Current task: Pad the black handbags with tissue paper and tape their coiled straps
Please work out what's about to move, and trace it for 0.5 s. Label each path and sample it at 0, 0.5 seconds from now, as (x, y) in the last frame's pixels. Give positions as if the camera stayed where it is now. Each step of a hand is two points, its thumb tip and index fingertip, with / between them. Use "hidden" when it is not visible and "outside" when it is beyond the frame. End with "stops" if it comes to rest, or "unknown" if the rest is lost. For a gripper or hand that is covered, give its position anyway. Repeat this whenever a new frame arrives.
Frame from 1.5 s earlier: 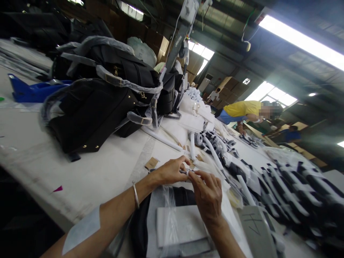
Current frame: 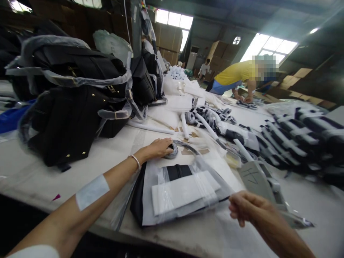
right hand: (229, 195)/(227, 204) (216, 209)/(204, 206)

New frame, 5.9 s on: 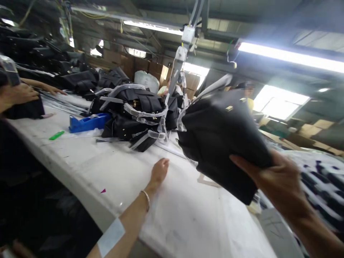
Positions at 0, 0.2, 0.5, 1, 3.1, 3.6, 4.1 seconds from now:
black handbag with gold clasp: (223, 142) (192, 192) (182, 198) (186, 189) stops
left hand: (170, 162)/(169, 161) (158, 155)/(158, 156) (164, 158)/(162, 159) (158, 152)/(160, 155) unknown
right hand: (231, 157)/(239, 154) (203, 204)/(199, 201) (178, 222)/(184, 203) (185, 231)/(182, 213) unknown

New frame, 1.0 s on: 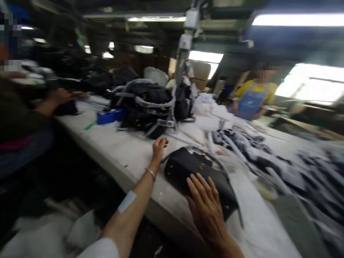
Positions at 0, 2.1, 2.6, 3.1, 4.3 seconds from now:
large black and translucent plastic bag: hidden hidden hidden (111, 215) (113, 128)

